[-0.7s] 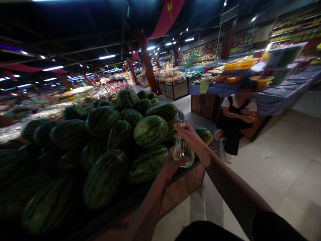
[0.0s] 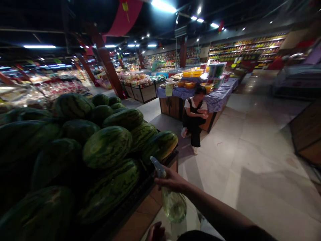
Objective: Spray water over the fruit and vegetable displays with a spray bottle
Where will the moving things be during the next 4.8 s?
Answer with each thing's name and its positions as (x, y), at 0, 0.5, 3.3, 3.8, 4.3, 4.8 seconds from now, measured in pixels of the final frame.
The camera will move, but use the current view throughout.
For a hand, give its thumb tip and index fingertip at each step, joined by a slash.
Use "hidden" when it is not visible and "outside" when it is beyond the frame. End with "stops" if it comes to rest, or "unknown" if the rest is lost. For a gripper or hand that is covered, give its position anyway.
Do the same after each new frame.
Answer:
clear spray bottle: (170, 192) (221, 163) (149, 111) (139, 100) (138, 104) (137, 103)
right hand: (153, 186)/(154, 178) (210, 164)/(205, 157) (149, 106)/(145, 110) (133, 99)/(131, 104) (134, 100)/(133, 105) (135, 97)/(133, 102)

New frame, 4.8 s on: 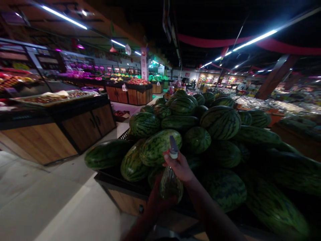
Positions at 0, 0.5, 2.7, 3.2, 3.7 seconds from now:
clear spray bottle: (172, 174) (234, 178) (133, 194) (142, 208) outside
left hand: (175, 197)/(167, 172) (240, 205)/(236, 188) unknown
right hand: (164, 155)/(166, 155) (235, 153)/(232, 156) (118, 197)/(124, 184) (125, 211)/(137, 189) (257, 235)/(253, 228)

